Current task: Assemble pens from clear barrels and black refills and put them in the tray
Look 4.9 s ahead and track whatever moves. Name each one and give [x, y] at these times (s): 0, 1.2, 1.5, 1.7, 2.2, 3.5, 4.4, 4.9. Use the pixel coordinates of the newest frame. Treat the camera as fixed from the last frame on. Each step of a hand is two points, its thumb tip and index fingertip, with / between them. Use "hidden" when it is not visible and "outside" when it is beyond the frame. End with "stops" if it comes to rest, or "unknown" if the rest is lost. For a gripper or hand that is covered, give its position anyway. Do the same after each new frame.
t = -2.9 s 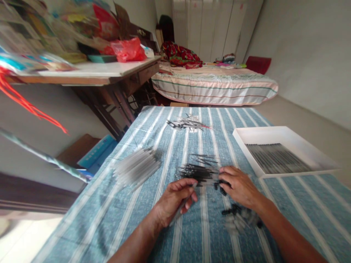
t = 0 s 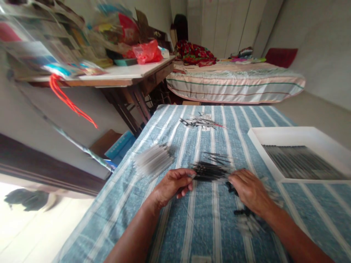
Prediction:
clear pen barrel: [182, 183] [184, 193] [187, 197] [191, 200] [193, 200] [199, 203] stops
black pen refill: [211, 178] [211, 189] [210, 193] [208, 197] hidden hidden hidden hidden
left hand: [193, 179]/[195, 175] [196, 196]/[200, 193] [199, 201]/[202, 199] [205, 204]/[208, 201] [205, 190]/[211, 181] [217, 199]/[217, 189] [217, 201]/[216, 188] [215, 195]/[219, 190]
right hand: [234, 181]/[229, 184] [235, 186]/[234, 192] [235, 187]/[235, 194] [227, 192]/[226, 200] [245, 174]/[242, 176] [221, 197]/[219, 201] [218, 199]/[215, 200] [223, 193]/[221, 194]

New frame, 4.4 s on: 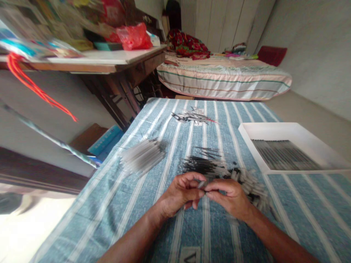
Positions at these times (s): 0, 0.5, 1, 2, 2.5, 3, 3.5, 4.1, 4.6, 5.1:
clear pen barrel: [191, 195] [191, 196] [192, 196] [192, 199] [192, 199] [193, 200] [194, 200] [194, 200] [196, 199] [199, 194]
small black end plug: [205, 190] [210, 184] [210, 185] [208, 193] [208, 193] [208, 194] hidden hidden hidden hidden
left hand: [206, 195]/[206, 183] [205, 189]/[209, 185] [206, 193]/[209, 186] [208, 201]/[209, 198] [208, 201]/[208, 199] [206, 203]/[209, 202] [207, 203]/[208, 201] [208, 204]/[209, 201] [209, 203]/[209, 201] [205, 198]/[207, 204]
right hand: [208, 194]/[205, 194] [213, 187]/[211, 188] [213, 188]/[211, 190] [210, 194]/[210, 199] [209, 195]/[208, 198] [210, 196]/[210, 202] [210, 194]/[214, 203] [209, 194]/[216, 204] [210, 194]/[215, 203] [211, 188]/[222, 203]

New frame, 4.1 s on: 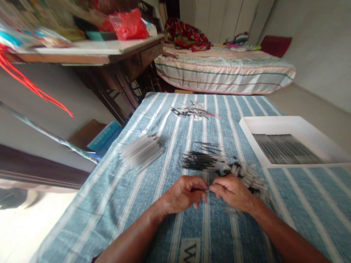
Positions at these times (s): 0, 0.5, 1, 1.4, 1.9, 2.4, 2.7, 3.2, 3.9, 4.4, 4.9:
clear pen barrel: [194, 194] [195, 193] [199, 189] [199, 189] [193, 179] [190, 175] [187, 170] [186, 168] [186, 168] [189, 169] [191, 171]
small black end plug: hidden hidden hidden hidden [202, 163] [186, 153] [179, 150] [174, 152] [169, 156] [171, 158] [172, 159]
translucent pen cap: hidden hidden hidden hidden hidden hidden [234, 167] [233, 169] [212, 182] [209, 181] [208, 182]
left hand: [208, 198]/[208, 195] [209, 197]/[209, 195] [205, 192]/[206, 197] [204, 194]/[198, 198] [200, 176]/[194, 182] [196, 168]/[191, 170] [192, 165]/[190, 168] [190, 163]/[188, 167] [190, 164]/[187, 165] [191, 165]/[189, 164] [194, 166]/[191, 167]
right hand: [209, 188]/[216, 198] [209, 188]/[214, 197] [210, 182]/[221, 196] [210, 182]/[222, 195] [242, 157]/[240, 159] [237, 161]/[236, 164] [232, 170]/[231, 168] [233, 170]/[235, 173] [212, 187]/[213, 184] [210, 187]/[209, 183] [210, 184]/[208, 187]

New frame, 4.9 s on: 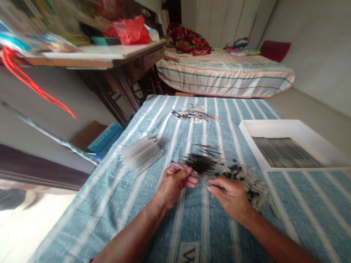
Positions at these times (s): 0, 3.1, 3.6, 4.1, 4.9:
clear pen barrel: [190, 173] [202, 170] [217, 156] [275, 141] [274, 150]
translucent pen cap: [207, 185] [215, 179] [229, 167] hidden hidden
right hand: [209, 187]/[207, 190] [215, 180]/[212, 184] [229, 167]/[225, 170] [286, 148]/[281, 150] [282, 152]/[279, 157]

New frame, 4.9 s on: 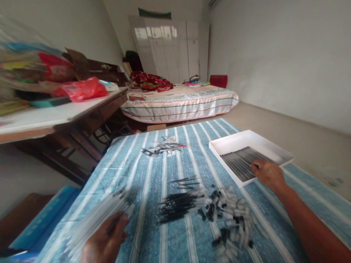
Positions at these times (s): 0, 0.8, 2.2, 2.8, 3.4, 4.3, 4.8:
clear pen barrel: hidden hidden [138, 221] [155, 229] [153, 239] [163, 262] [178, 245]
black pen refill: hidden hidden hidden [187, 207] [188, 216] [190, 234] hidden
left hand: [128, 219]/[127, 217] [128, 225]/[128, 218] [140, 221]/[143, 222] [165, 226]/[168, 218] [166, 230]/[169, 223] [177, 257]/[184, 248] [182, 248]/[186, 229]
right hand: [252, 165]/[252, 169] [220, 199]/[219, 198] [204, 205]/[205, 209] [205, 205]/[205, 209] [205, 209]/[205, 214] [207, 217]/[210, 223] [205, 216]/[200, 215]

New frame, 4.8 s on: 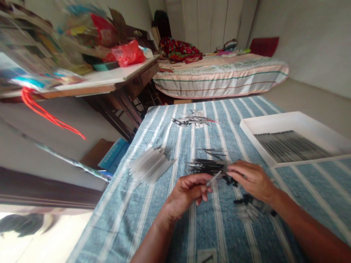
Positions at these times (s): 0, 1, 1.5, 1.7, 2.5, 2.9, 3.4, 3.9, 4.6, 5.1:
clear pen barrel: [205, 186] [202, 199] [204, 199] [204, 199] [203, 200] [205, 201] stops
small black end plug: hidden [224, 179] [218, 182] [218, 182] [218, 188] hidden hidden hidden hidden hidden
left hand: [209, 189]/[212, 179] [211, 189]/[216, 182] [213, 191]/[217, 185] [213, 191]/[217, 185] [217, 196]/[217, 191] [219, 199]/[218, 196] [219, 201]/[218, 197] [220, 202]/[219, 198] [221, 203]/[219, 198] [221, 204]/[222, 202]
right hand: [229, 175]/[224, 174] [226, 180]/[224, 180] [220, 183]/[218, 184] [219, 183]/[216, 184] [220, 191]/[219, 193] [218, 193]/[225, 200] [218, 191]/[226, 201] [218, 193]/[224, 201] [218, 195]/[226, 202] [219, 191]/[227, 201]

